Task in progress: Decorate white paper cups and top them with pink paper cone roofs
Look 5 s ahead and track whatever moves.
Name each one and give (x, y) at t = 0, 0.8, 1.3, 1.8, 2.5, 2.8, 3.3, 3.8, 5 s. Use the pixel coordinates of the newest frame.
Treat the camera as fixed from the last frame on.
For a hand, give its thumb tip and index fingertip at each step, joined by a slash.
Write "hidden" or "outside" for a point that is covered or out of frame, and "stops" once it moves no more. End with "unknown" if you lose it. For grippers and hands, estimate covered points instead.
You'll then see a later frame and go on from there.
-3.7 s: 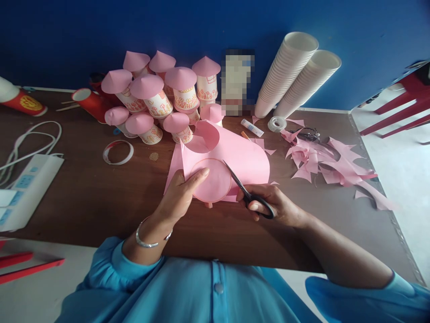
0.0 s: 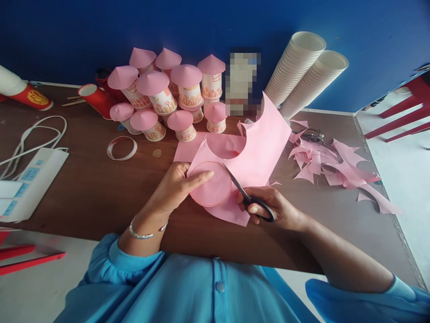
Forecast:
pink paper circle: (210, 184) (207, 182) (205, 180) (209, 185) (214, 193) (214, 193) (213, 192) (211, 191) hidden
pink paper sheet with cutouts: (251, 161) (246, 168) (243, 175) (245, 179) (247, 185) (248, 185) (246, 187) (245, 189) hidden
left hand: (214, 175)/(207, 183) (211, 170)/(205, 177) (208, 168)/(202, 175) unknown
right hand: (249, 209)/(243, 211) (248, 210)/(241, 210) (249, 209)/(240, 208) (252, 215)/(245, 214) (245, 220)/(245, 214) stops

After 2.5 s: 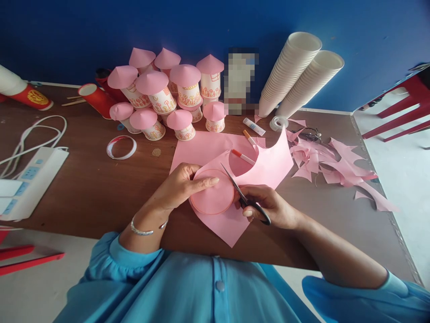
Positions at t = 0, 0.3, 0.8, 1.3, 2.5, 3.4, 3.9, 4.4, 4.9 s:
pink paper circle: (212, 190) (213, 190) (212, 190) (210, 189) hidden (206, 185) (206, 184) (205, 181) (205, 180)
pink paper sheet with cutouts: (245, 182) (246, 182) (244, 185) (243, 187) hidden (235, 202) stops
right hand: (243, 216)/(243, 211) (243, 215)/(242, 211) (243, 213)/(243, 211) (243, 213)/(241, 211) (243, 213)/(242, 212) (241, 213)/(239, 210) (240, 211)/(239, 210) (242, 210)/(240, 210) (234, 209)/(233, 204)

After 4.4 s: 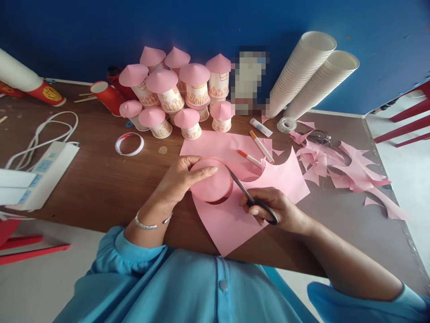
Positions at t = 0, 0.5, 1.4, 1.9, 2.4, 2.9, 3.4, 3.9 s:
black-handled scissors: (250, 197) (244, 194) (240, 188) stops
pink paper circle: (211, 180) (211, 179) (207, 178) stops
left hand: (219, 169)/(213, 173) (220, 168)/(216, 173) (216, 168)/(209, 175) (216, 168)/(205, 176) (214, 168)/(207, 172) (213, 168)/(208, 170) (213, 166)/(205, 171) (214, 169)/(206, 173)
right hand: (248, 210)/(245, 211) (240, 209)/(238, 204) (238, 201)/(235, 200) (239, 201)/(235, 201) (240, 202)/(235, 202) (241, 201)/(236, 203) (240, 202)/(234, 203) (235, 203)/(233, 202)

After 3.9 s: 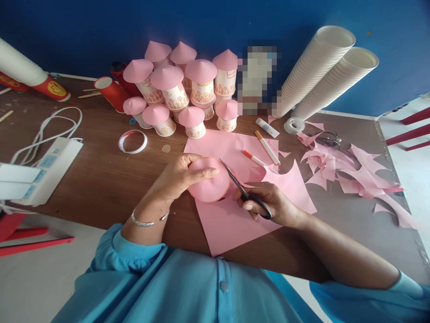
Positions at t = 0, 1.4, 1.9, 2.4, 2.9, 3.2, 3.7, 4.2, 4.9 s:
black-handled scissors: (245, 193) (245, 194) (245, 195) (244, 197) (243, 196) (246, 193) (244, 197) (263, 181) (254, 192)
pink paper circle: (208, 179) (204, 178) (206, 182) (207, 186) (206, 186) (206, 187) (207, 185) (206, 174) (186, 171)
pink paper sheet with cutouts: (244, 212) (245, 213) (248, 215) (250, 216) (251, 218) (255, 217) stops
left hand: (219, 171)/(210, 174) (217, 168)/(215, 169) (221, 174)/(218, 179) (223, 179)/(207, 188) (222, 178)/(202, 187) (222, 179)/(211, 188) (223, 177)/(220, 181) (219, 167)/(217, 170) (198, 165)/(198, 161)
right hand: (240, 207)/(238, 205) (244, 210)/(240, 207) (242, 212)/(238, 206) (241, 214)/(238, 208) (240, 211)/(238, 208) (242, 207)/(239, 205) (237, 212)/(235, 203) (249, 188)/(253, 182) (269, 198)/(258, 192)

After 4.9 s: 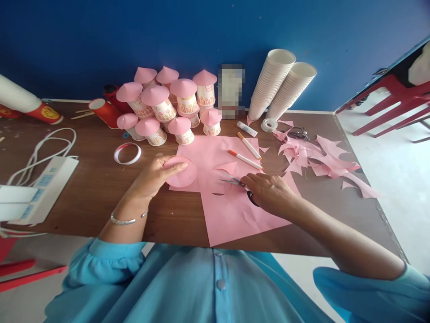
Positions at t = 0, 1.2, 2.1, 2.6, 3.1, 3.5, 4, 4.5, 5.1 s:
black-handled scissors: (242, 185) (235, 161) (227, 164) stops
pink paper circle: (179, 171) (197, 166) (203, 147) (200, 144) (199, 139) (205, 145) (207, 151) (203, 149) (202, 148)
pink paper sheet with cutouts: (246, 208) (246, 208) (252, 201) (253, 197) (254, 192) (235, 195) stops
left hand: (189, 164)/(189, 163) (204, 154)/(207, 158) (199, 142)/(198, 142) (200, 145)/(195, 146) (200, 144)/(196, 147) (206, 149)/(204, 154) (197, 142)/(202, 152) (204, 150)/(199, 159) (202, 149)/(197, 158)
right hand: (255, 188)/(246, 186) (240, 163)/(236, 157) (223, 191)/(219, 188) (223, 200)/(219, 206) (200, 212)/(202, 205) (212, 159)/(214, 164) (214, 154)/(221, 171) (220, 169)/(225, 175) (219, 173)/(221, 179)

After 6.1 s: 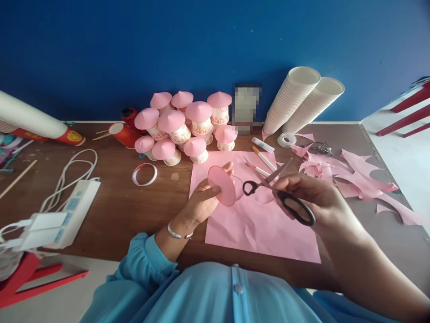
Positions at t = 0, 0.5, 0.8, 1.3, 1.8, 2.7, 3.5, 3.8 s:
black-handled scissors: (272, 188) (222, 205) (229, 200) (250, 167) (249, 170) (249, 173) (246, 193) (244, 193)
pink paper circle: (222, 186) (231, 186) (237, 181) (236, 185) (228, 183) (224, 173) (218, 171) (218, 172)
left hand: (222, 187)/(225, 183) (230, 187)/(230, 190) (237, 182)/(241, 184) (223, 179)/(233, 187) (219, 185)/(222, 187) (225, 173)/(227, 169) (220, 173)/(220, 168) (220, 173)/(220, 168)
right hand: (279, 194)/(269, 187) (224, 196)/(228, 183) (229, 195)/(230, 193) (261, 179)/(247, 168) (250, 179)/(245, 168) (246, 184)/(245, 172) (244, 203)/(236, 191) (244, 202)/(235, 192)

